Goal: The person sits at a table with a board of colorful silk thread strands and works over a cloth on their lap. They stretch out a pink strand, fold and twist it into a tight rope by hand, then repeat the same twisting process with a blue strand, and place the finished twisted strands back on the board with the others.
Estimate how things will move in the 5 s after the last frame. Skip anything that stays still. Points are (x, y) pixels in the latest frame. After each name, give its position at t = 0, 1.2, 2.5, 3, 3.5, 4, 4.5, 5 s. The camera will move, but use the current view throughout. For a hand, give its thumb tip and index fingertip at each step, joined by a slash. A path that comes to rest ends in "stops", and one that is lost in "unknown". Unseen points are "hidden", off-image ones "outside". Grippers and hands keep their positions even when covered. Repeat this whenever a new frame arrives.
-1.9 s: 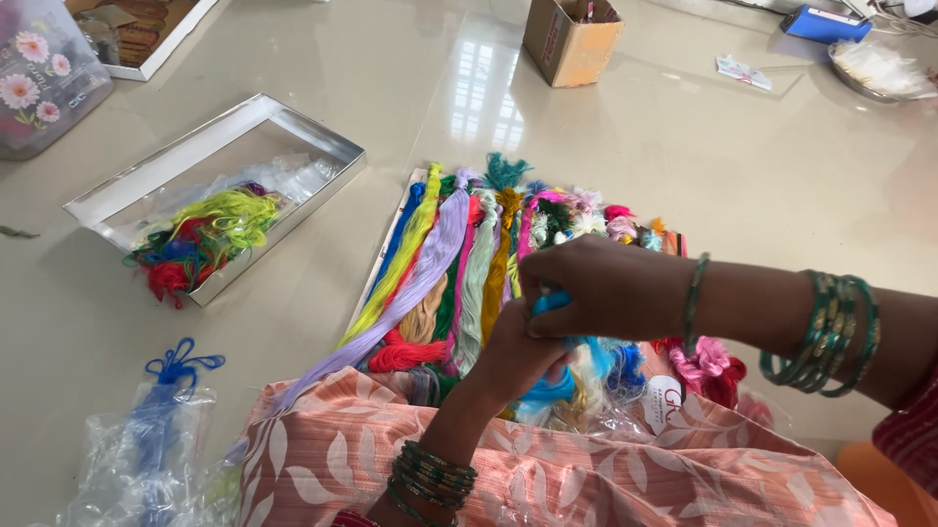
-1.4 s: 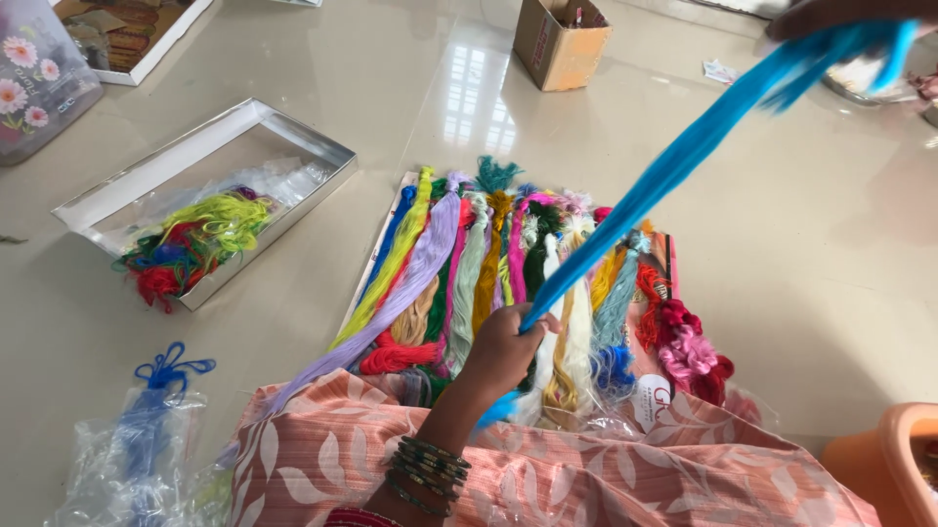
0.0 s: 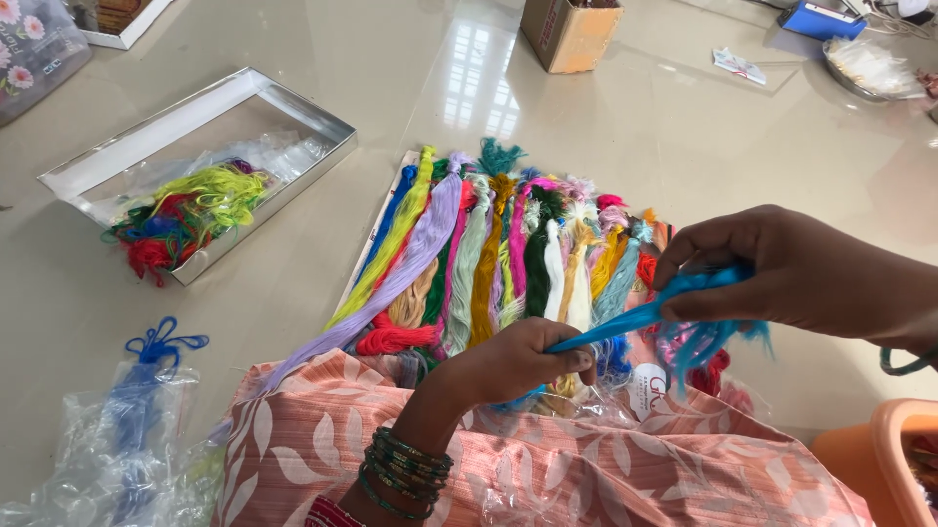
bright turquoise-blue silk thread skein: (633, 318) (611, 305) (576, 341) (581, 319) (561, 296) (551, 299) (549, 304) (538, 308)
left hand: (589, 362)/(586, 382) (593, 350)/(595, 375) (567, 315)/(590, 332) (582, 350)/(583, 350) (573, 345)/(579, 304) (550, 329)/(538, 306) (544, 299)/(571, 313) (553, 302)/(587, 320)
right hand: (663, 315)/(657, 294) (653, 291)/(638, 283) (621, 376)/(589, 314) (609, 298)/(595, 281) (610, 292)/(603, 272) (610, 294)/(607, 272) (570, 311)/(558, 291) (551, 334)/(531, 331)

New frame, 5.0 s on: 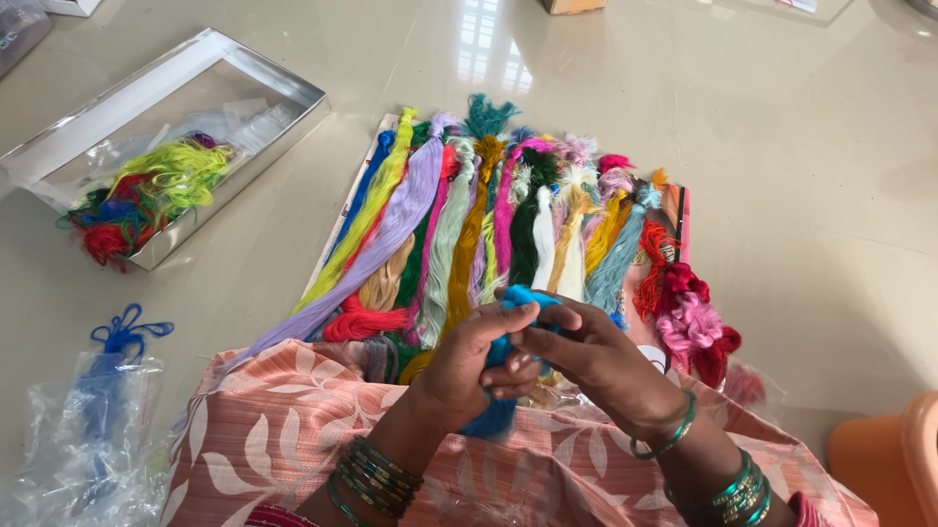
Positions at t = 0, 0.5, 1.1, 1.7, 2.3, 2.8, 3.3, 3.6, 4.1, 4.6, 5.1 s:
bright turquoise-blue silk thread skein: (513, 307) (510, 311) (513, 316) (519, 314) (517, 307) (523, 307) (536, 311) (534, 351) (511, 313) (510, 314) (508, 304)
left hand: (526, 303)/(568, 322) (522, 316)/(553, 336) (535, 336)/(532, 357) (512, 310)/(509, 331) (519, 314)/(509, 336) (516, 317)/(522, 313) (523, 319)/(535, 307) (525, 324)/(513, 363) (498, 287)/(496, 316) (502, 287)/(502, 316) (497, 275)/(530, 271)
right hand: (527, 338)/(509, 332) (542, 337)/(515, 299) (534, 330)/(516, 307) (548, 336)/(525, 313) (541, 325)/(522, 328) (570, 300)/(568, 312) (574, 295)/(565, 301) (556, 314)/(539, 305) (581, 294)/(566, 276) (536, 318)/(525, 277) (565, 292)/(547, 279)

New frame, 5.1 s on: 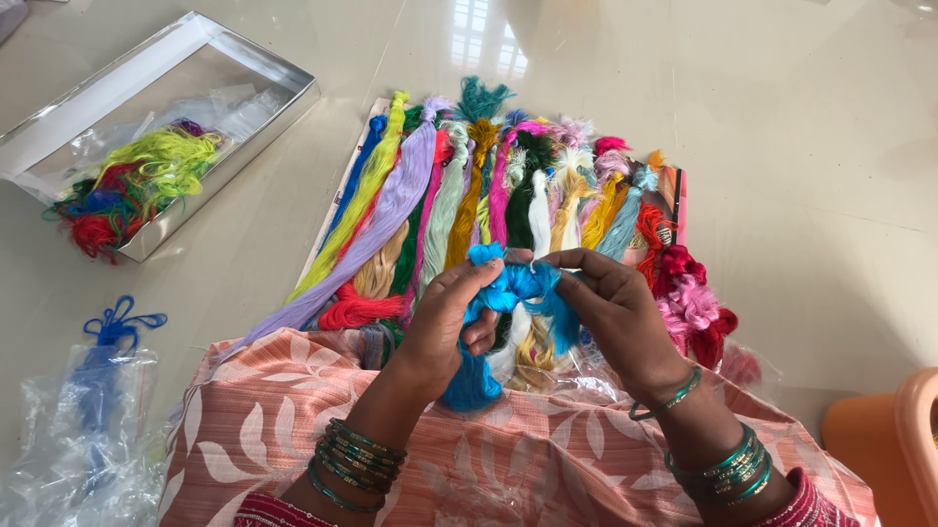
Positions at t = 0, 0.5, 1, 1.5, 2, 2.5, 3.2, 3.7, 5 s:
left hand: (491, 263)/(524, 259) (502, 271)/(516, 292) (501, 272)/(530, 267) (507, 279)/(532, 273) (507, 280)/(532, 275) (508, 279)/(534, 275) (508, 277)/(531, 268) (518, 283)/(538, 275) (467, 263)/(491, 264)
right hand: (561, 279)/(542, 266) (562, 280)/(543, 271) (564, 279)/(546, 268) (567, 277)/(548, 267) (568, 275)/(549, 264) (570, 271)/(554, 261) (570, 269)/(554, 261) (560, 276)/(543, 270) (597, 250)/(582, 237)

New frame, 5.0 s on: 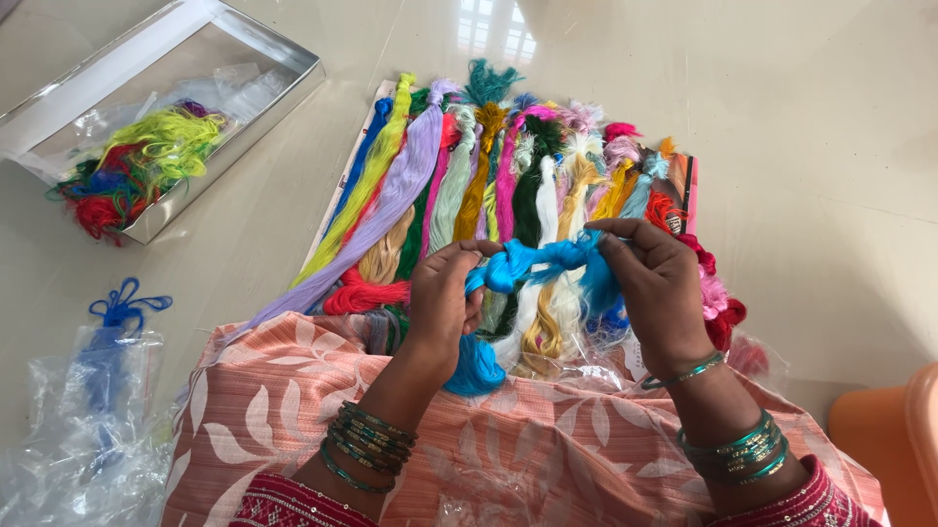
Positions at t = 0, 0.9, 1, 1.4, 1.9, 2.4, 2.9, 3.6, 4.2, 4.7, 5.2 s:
bright turquoise-blue silk thread skein: (506, 271) (511, 298) (511, 300) (511, 304) (511, 304) (513, 305) (513, 303) (511, 305) (520, 290) (531, 308) (541, 272)
left hand: (472, 252)/(496, 252) (507, 270)/(528, 276) (509, 271)/(529, 279) (511, 275)/(531, 284) (514, 276)/(531, 285) (517, 276)/(535, 285) (519, 274)/(536, 279) (518, 276)/(535, 281) (508, 271)/(527, 259) (531, 291)/(544, 282) (483, 306)/(471, 266)
right hand: (605, 239)/(589, 226) (549, 296)/(540, 284) (545, 305)/(535, 283) (526, 321)/(518, 300) (523, 322)/(510, 307) (524, 321)/(507, 307) (522, 319)/(503, 309) (524, 315)/(511, 302) (551, 280)/(523, 277) (575, 305)/(563, 291) (612, 243)/(619, 219)

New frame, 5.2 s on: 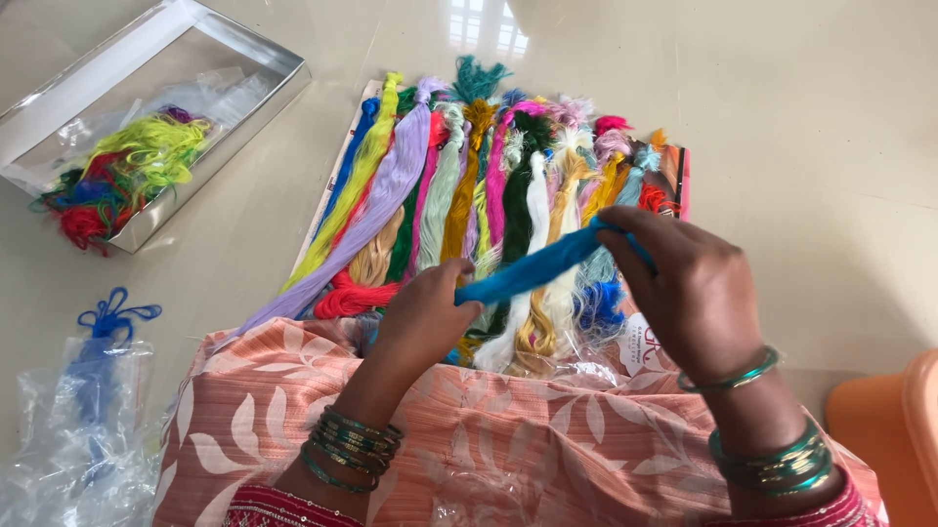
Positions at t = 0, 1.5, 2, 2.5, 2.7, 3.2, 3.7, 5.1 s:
bright turquoise-blue silk thread skein: (535, 269) (528, 302) (613, 247) (513, 324) (557, 266) (618, 250) (617, 253) (553, 291)
left hand: (479, 305)/(466, 265) (554, 317)/(547, 293) (499, 296)/(506, 286) (525, 300)/(534, 298) (535, 291)/(548, 292) (545, 308)/(549, 327) (525, 318)/(511, 325) (556, 317)/(547, 262)
right hand: (604, 238)/(611, 214) (559, 259)/(525, 238) (801, 169)/(789, 144) (523, 297)/(498, 275) (615, 236)/(595, 218) (765, 172)/(753, 150) (754, 175)/(742, 152) (568, 257)/(549, 239)

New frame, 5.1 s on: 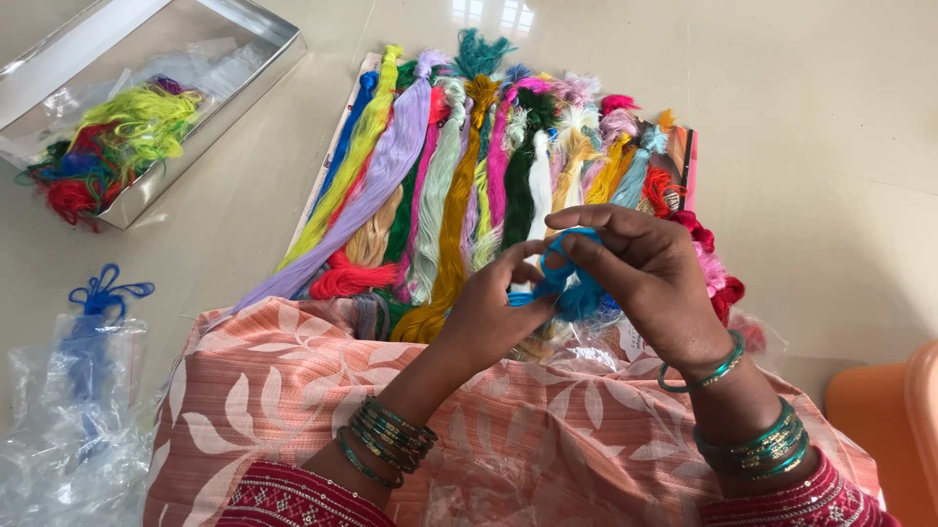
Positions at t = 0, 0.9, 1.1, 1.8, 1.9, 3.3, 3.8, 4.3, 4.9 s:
bright turquoise-blue silk thread skein: (557, 278) (550, 286) (546, 295) (612, 235) (622, 237) (664, 274) (502, 266) (506, 288) (515, 269)
left hand: (558, 305)/(550, 249) (547, 303)/(550, 291) (551, 301)/(543, 244) (534, 291)/(544, 302) (533, 294)/(539, 311) (520, 328)/(522, 344) (452, 230)/(469, 218) (435, 218)/(452, 221) (425, 227)/(436, 205)
right hand: (574, 244)/(555, 224) (540, 299)/(521, 264) (556, 284)/(534, 259) (732, 193)/(697, 180) (752, 191)/(719, 178) (866, 173)/(831, 152) (556, 331)/(553, 286) (596, 295)/(584, 299) (600, 328)/(585, 337)

